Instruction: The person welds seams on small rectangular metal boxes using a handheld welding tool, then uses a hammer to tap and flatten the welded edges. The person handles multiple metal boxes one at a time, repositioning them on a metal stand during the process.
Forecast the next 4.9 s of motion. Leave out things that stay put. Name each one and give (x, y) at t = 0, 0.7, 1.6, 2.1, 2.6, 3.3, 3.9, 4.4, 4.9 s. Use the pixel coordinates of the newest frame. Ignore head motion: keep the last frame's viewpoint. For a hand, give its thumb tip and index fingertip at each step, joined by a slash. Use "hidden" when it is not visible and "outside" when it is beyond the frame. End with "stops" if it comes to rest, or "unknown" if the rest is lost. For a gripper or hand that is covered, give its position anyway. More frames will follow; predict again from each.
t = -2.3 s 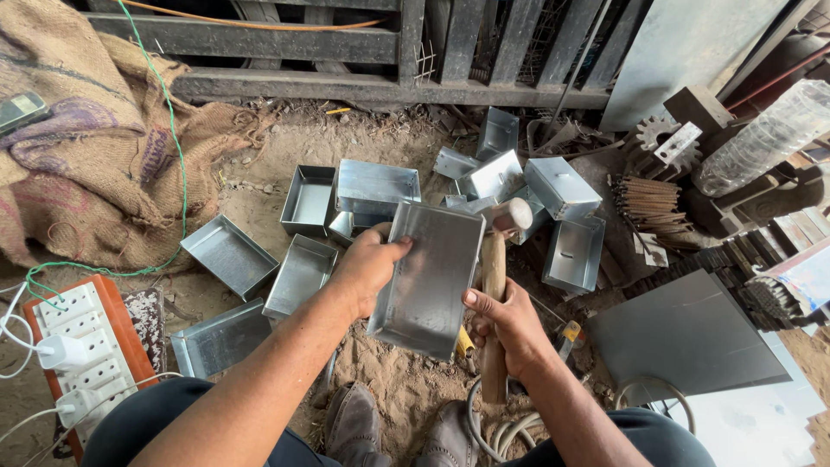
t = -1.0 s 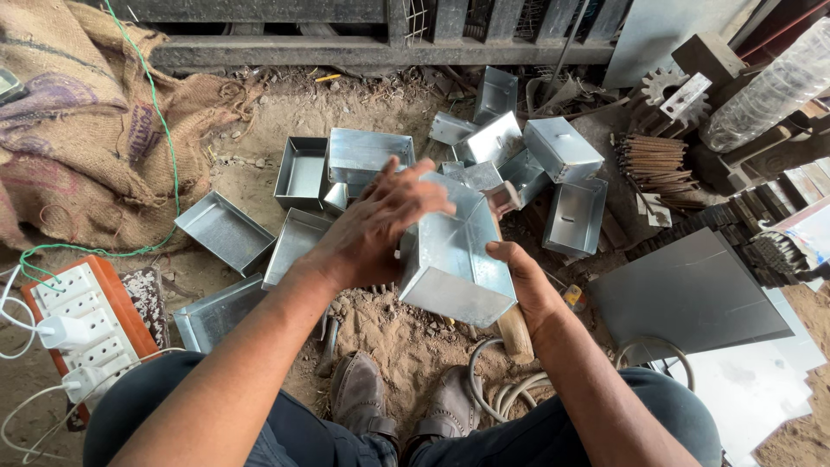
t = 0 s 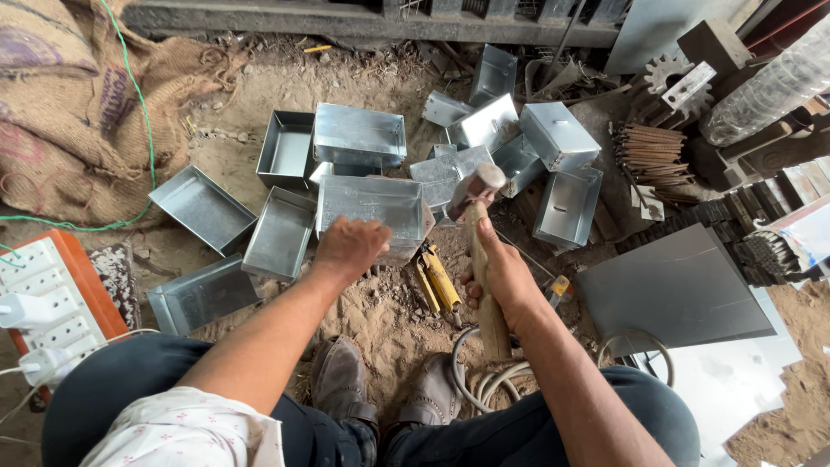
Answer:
open rectangular sheet-metal box: (371, 214) (376, 223) (370, 240) (381, 226) (380, 224) (383, 231) (358, 216) (367, 221) (376, 218)
wooden-handled hammer: (482, 246) (421, 260) (490, 244) (482, 240) (455, 240) (469, 233) (465, 244) (440, 259) (447, 256)
left hand: (381, 245)/(374, 239) (386, 263)/(380, 181) (376, 243)/(390, 214) (395, 202)/(388, 204) (396, 202)/(391, 201) (394, 236)/(388, 216) (370, 260)/(371, 250) (377, 265)/(369, 180) (384, 260)/(379, 177)
right hand: (486, 225)/(464, 256) (423, 268)/(433, 287) (486, 230)/(475, 251) (479, 230)/(465, 251) (464, 230)/(444, 262) (468, 222)/(458, 250) (456, 234)/(452, 255) (437, 259)/(438, 276) (441, 256)/(445, 276)

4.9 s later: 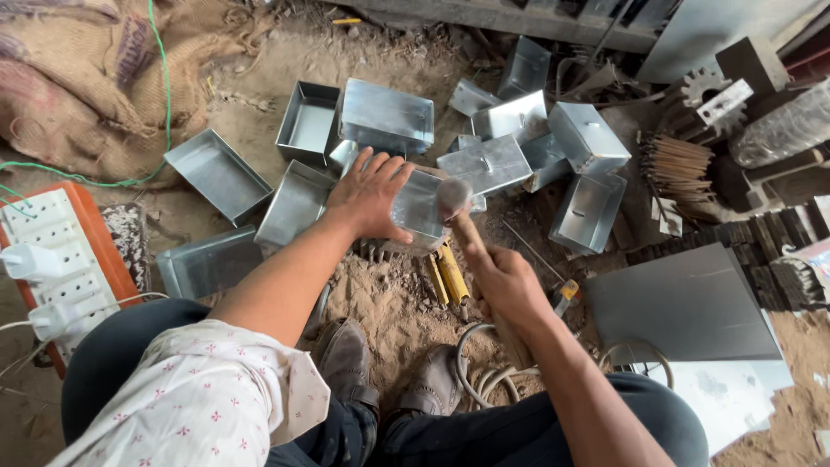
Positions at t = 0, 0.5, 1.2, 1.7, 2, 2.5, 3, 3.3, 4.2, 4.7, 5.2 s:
open rectangular sheet-metal box: (399, 205) (396, 199) (406, 222) (406, 222) (432, 205) (411, 185) stops
wooden-handled hammer: (473, 249) (505, 229) (487, 245) (544, 225) (548, 226) (525, 229) (620, 213) (494, 242) (498, 246) (526, 229) (484, 255)
left hand: (404, 249)/(406, 163) (403, 220)/(401, 218) (415, 196)/(399, 206) (431, 223)/(414, 200) (421, 238)/(422, 201) (430, 224)/(430, 215) (427, 230)/(419, 229) (428, 231)/(423, 227) (427, 232)/(422, 228) (426, 233)/(416, 235) (424, 231)/(417, 234)
right hand: (469, 249)/(469, 269) (502, 216)/(488, 241) (495, 237)/(481, 261) (556, 211)/(529, 236) (558, 216)/(531, 237) (525, 220)/(506, 238) (598, 233)/(562, 245) (485, 241)/(485, 258) (491, 237)/(485, 262) (516, 226)/(502, 253) (471, 250)/(473, 278)

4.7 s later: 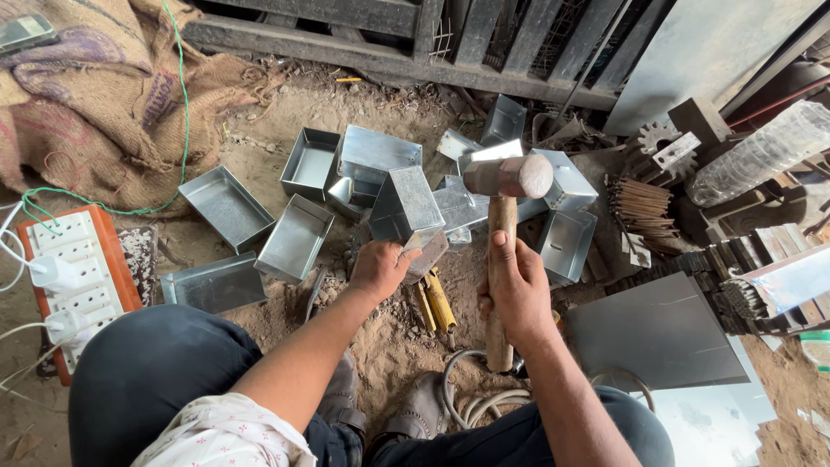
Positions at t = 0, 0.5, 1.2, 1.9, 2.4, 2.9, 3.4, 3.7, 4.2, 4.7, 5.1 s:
open rectangular sheet-metal box: (406, 209) (404, 206) (408, 202) (383, 226) (384, 230) (384, 227) (385, 205) (384, 217) (391, 227) stops
wooden-handled hammer: (503, 243) (467, 266) (469, 260) (466, 262) (451, 271) (462, 269) (476, 265) (475, 255) (452, 258) (481, 256) (478, 252)
left hand: (418, 253)/(409, 255) (416, 251)/(409, 254) (404, 230)/(402, 238) (404, 203)/(383, 214) (405, 202)/(384, 219) (407, 203)/(392, 213) (411, 240)/(381, 223) (397, 262)/(383, 230) (402, 261)/(401, 186) (403, 258)/(404, 186) (412, 232)/(400, 236)
right hand: (493, 239)/(483, 265) (455, 260)/(457, 288) (462, 254)/(456, 283) (457, 255)/(452, 282) (444, 268)/(446, 293) (456, 262)/(449, 286) (474, 254)/(462, 277) (472, 245)/(464, 273) (445, 255)/(451, 283) (471, 252)/(473, 277) (475, 242)/(469, 270)

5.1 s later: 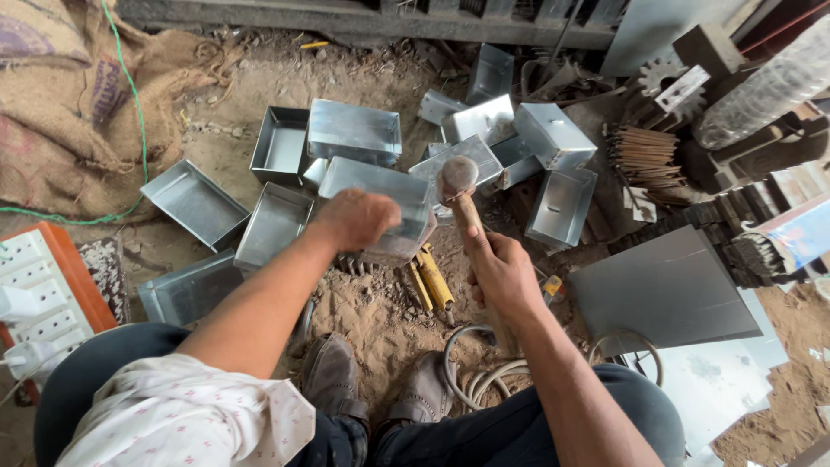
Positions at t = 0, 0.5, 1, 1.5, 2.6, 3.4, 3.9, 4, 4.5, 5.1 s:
open rectangular sheet-metal box: (376, 208) (383, 216) (382, 210) (383, 210) (383, 206) (381, 211) (380, 220) (378, 220) (394, 219) (387, 221)
wooden-handled hammer: (475, 237) (494, 231) (463, 234) (456, 251) (473, 218) (504, 213) (513, 217) (512, 219) (511, 224) (469, 231)
left hand: (401, 217)/(389, 222) (404, 193)/(403, 192) (402, 188)/(396, 192) (405, 185)/(399, 188) (404, 185)/(396, 193) (402, 248)/(393, 238) (392, 194)/(395, 184) (386, 185)/(384, 189) (394, 231)/(400, 191) (382, 208)/(390, 191)
right hand: (471, 227)/(467, 258) (494, 229)/(471, 259) (462, 229)/(448, 260) (456, 241)/(454, 264) (479, 203)/(457, 234) (522, 193)/(487, 227) (535, 198)/(495, 229) (537, 198)/(495, 229) (528, 206)/(491, 240) (459, 226)/(459, 254)

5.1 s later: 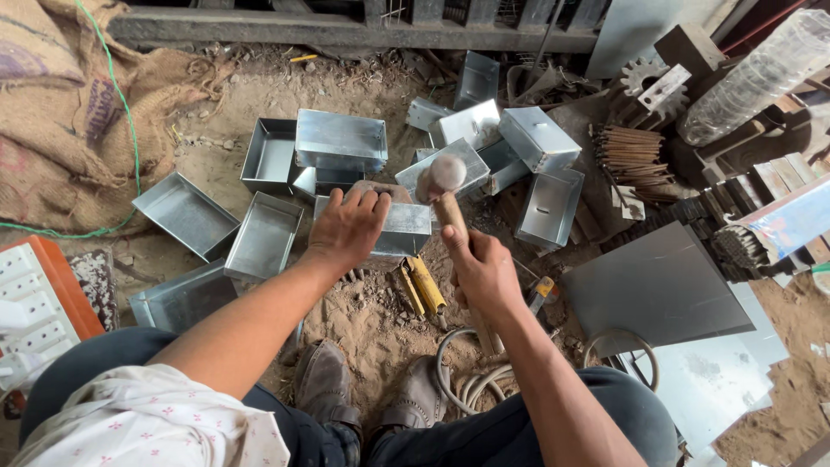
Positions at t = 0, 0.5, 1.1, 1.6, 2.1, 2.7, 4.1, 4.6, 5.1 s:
open rectangular sheet-metal box: (379, 227) (378, 233) (371, 222) (369, 222) (367, 220) (367, 221) (425, 219) stops
wooden-handled hammer: (458, 233) (476, 243) (467, 220) (448, 235) (444, 250) (473, 230) (469, 214) (457, 178) (429, 205)
left hand: (373, 215)/(381, 198) (371, 212)/(375, 199) (362, 204)/(371, 192) (358, 204)/(370, 189) (355, 200)/(373, 185) (361, 198)/(370, 188) (384, 225)/(389, 209) (390, 227)/(389, 210) (391, 226)/(390, 209)
right hand: (447, 228)/(450, 256) (471, 231)/(464, 257) (455, 213)/(451, 240) (442, 223)/(443, 249) (436, 244)/(440, 273) (467, 217)/(459, 247) (463, 221)/(460, 250) (434, 189)/(441, 222) (420, 199)/(435, 232)

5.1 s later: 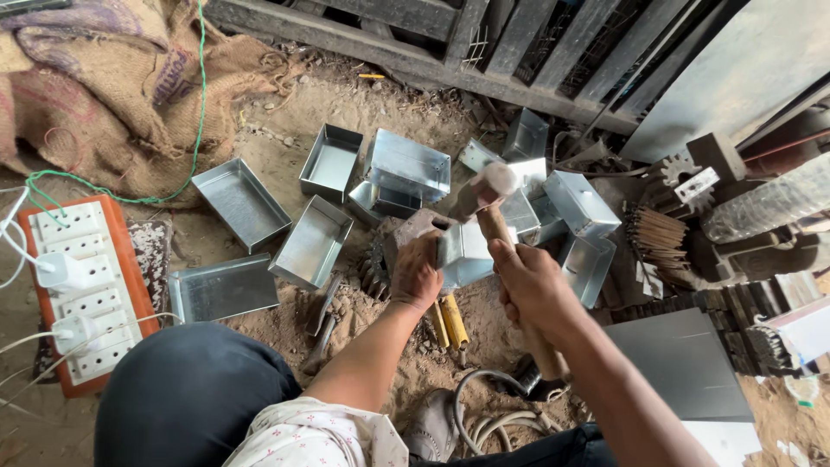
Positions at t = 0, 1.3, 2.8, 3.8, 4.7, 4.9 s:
open rectangular sheet-metal box: (472, 253) (468, 251) (421, 255) (424, 251) (418, 255) (425, 252)
wooden-handled hammer: (503, 250) (550, 294) (499, 291) (492, 310) (492, 304) (524, 298)
left hand: (434, 255)/(440, 239) (434, 244)/(438, 228) (419, 234)/(440, 226) (423, 232)/(434, 226) stops
right hand: (498, 243)/(501, 276) (552, 287)/(531, 305) (499, 286)/(489, 311) (487, 301)/(479, 324) (500, 300)/(481, 319) (528, 290)/(505, 313)

